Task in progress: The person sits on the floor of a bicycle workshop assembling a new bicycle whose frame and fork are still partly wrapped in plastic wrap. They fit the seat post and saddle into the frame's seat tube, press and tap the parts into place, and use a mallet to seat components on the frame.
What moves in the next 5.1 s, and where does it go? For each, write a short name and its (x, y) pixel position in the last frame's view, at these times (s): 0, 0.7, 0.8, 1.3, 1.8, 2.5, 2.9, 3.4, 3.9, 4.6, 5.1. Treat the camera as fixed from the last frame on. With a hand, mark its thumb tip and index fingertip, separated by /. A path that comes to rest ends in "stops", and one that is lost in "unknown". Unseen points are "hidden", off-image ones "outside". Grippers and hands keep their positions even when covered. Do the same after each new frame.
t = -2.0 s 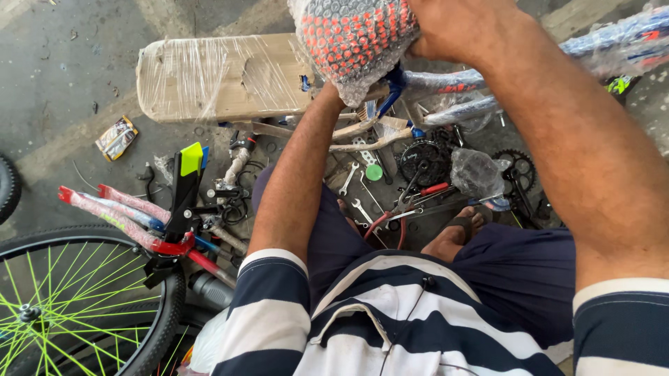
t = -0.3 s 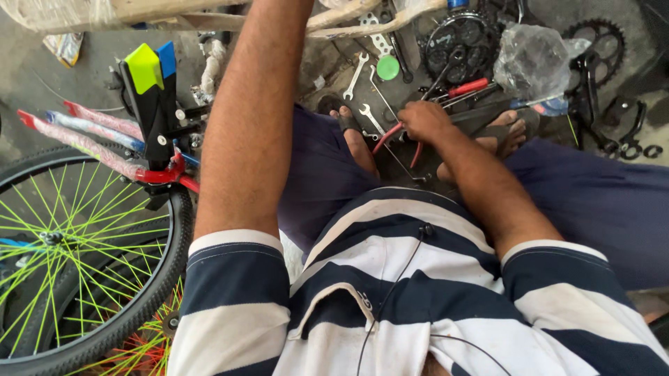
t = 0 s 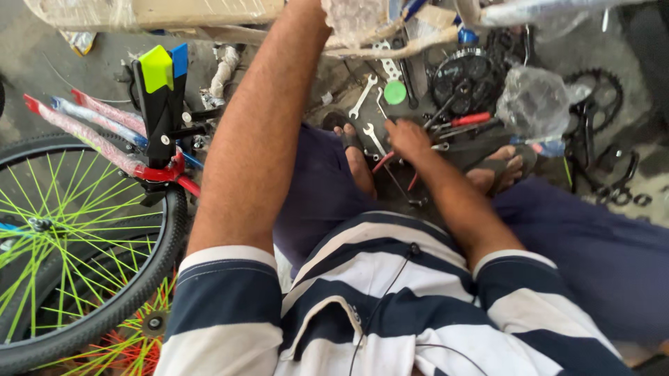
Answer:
long silver offset ring spanner: (391, 119) (416, 83) (442, 49) outside outside (448, 108) (491, 2) outside outside outside outside
right hand: (385, 131)/(386, 124) (394, 69)/(392, 56) (422, 35)/(414, 25) outside outside (434, 89)/(433, 72) outside outside outside outside outside

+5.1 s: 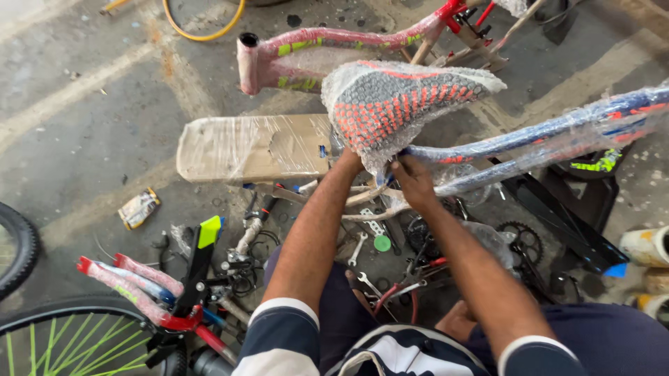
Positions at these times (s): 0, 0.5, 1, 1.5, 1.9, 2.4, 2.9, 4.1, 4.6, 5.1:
bubble-wrapped grey and orange saddle: (395, 104) (398, 103) (398, 104) (399, 102) hidden hidden hidden (396, 107) (386, 106) (376, 113)
long silver offset ring spanner: (410, 170) (416, 166) (418, 165) (418, 166) (410, 170) (412, 169) (414, 174) (488, 93) (462, 82) (488, 78)
right hand: (390, 155)/(388, 158) (390, 159)/(391, 162) (393, 160)/(392, 160) (397, 163)/(398, 161) (389, 159)/(387, 162) (391, 158)/(391, 167) (390, 166)/(395, 174) (484, 92)/(481, 101) (456, 96)/(467, 97) (397, 71)/(409, 71)

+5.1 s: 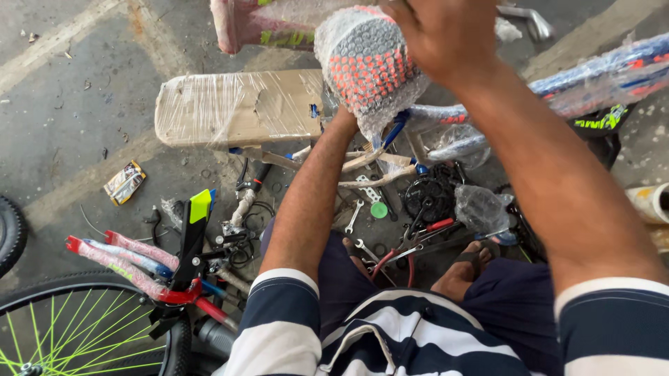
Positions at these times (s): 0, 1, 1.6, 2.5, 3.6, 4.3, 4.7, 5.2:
bubble-wrapped grey and orange saddle: (371, 65) (399, 62) (399, 63) (400, 61) (403, 43) (403, 49) (403, 52) (406, 47)
long silver offset ring spanner: (502, 13) (430, 121) (459, 90) (456, 103) (445, 123) (455, 94) (452, 106) (436, 112)
left hand: (377, 69)/(393, 54) (396, 99)/(397, 71) (399, 103)/(399, 76) (404, 108)/(403, 73) (375, 105)/(362, 106) (361, 109)/(357, 104) (360, 109)/(357, 103) (363, 103)/(359, 100)
right hand: (395, 9)/(409, 8) (394, 126)/(400, 126) (408, 126)/(410, 123) (402, 129)/(409, 125) (391, 141)/(404, 136) (400, 116)/(412, 111) (401, 122)/(413, 121) (400, 121)/(413, 120)

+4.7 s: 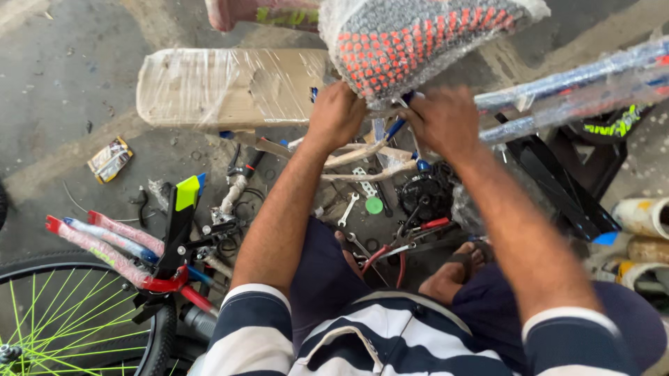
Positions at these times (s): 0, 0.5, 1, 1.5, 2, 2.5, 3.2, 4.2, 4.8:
bubble-wrapped grey and orange saddle: (413, 40) (416, 33) (418, 29) (411, 28) (410, 23) (412, 22) (409, 30) (410, 28) (412, 21)
long silver offset ring spanner: (460, 102) (442, 107) (442, 105) (448, 100) (433, 101) (426, 104) (468, 65) (466, 73) (423, 103)
left hand: (362, 99)/(360, 92) (366, 92)/(361, 89) (367, 93)/(362, 88) (368, 88)/(364, 84) (369, 80)/(363, 80) (370, 83)/(364, 83) (370, 92)/(363, 91) (373, 91)/(366, 89) (376, 82)/(369, 81)
right hand: (405, 115)/(417, 116) (403, 114)/(418, 114) (404, 108)/(419, 112) (400, 109)/(409, 108) (402, 103)/(409, 106) (402, 102)/(408, 103) (410, 102)/(419, 97) (404, 102)/(416, 96) (400, 94)/(403, 100)

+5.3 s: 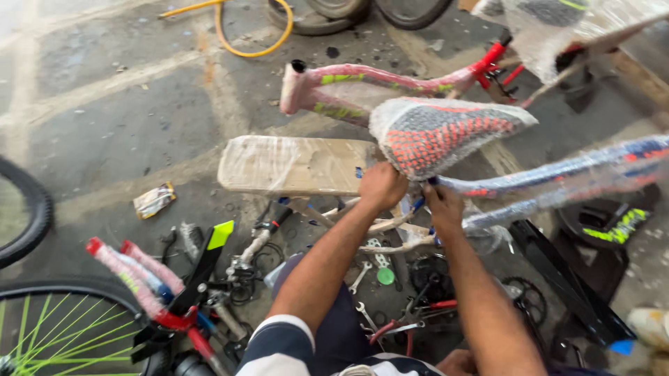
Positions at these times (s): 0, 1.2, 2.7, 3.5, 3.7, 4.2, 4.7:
long silver offset ring spanner: (439, 193) (479, 156) (446, 195) (447, 195) (468, 174) (448, 199) (451, 198)
left hand: (402, 174)/(394, 175) (413, 177)/(406, 174) (386, 189)/(383, 184) (387, 187)/(384, 182) (387, 188)/(384, 183) (383, 191)/(382, 184) (379, 195)/(379, 188)
right hand: (423, 185)/(425, 189) (435, 176)/(430, 166) (433, 183)/(437, 184) (427, 186)/(428, 190) (434, 189)/(437, 180) (426, 192)/(429, 192) (422, 194)/(428, 198)

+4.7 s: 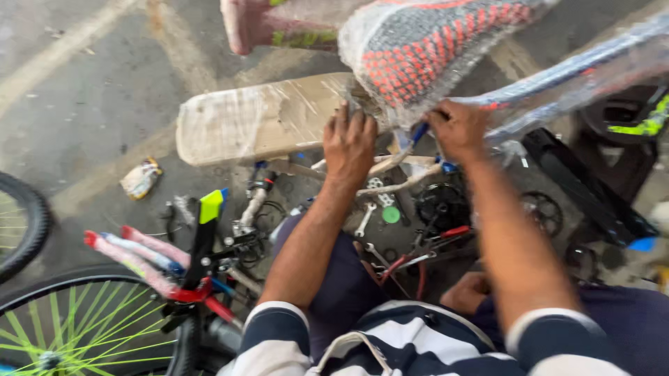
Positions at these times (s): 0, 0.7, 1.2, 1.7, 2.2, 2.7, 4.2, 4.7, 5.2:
long silver offset ring spanner: (450, 117) (449, 120) (498, 57) (444, 107) hidden hidden hidden (456, 99) hidden
left hand: (367, 129)/(366, 121) (369, 132)/(368, 120) (379, 128)/(373, 120) (380, 116)/(376, 109) (381, 117)/(376, 112) (379, 121)/(375, 116) (381, 114)/(377, 111) stops
right hand: (416, 118)/(424, 121) (426, 114)/(433, 115) (434, 108)/(428, 93) (433, 101)/(429, 106) (435, 94)/(436, 79) (451, 91)/(440, 80) (453, 82)/(453, 69) (442, 100)/(448, 101) (442, 81)/(443, 65)

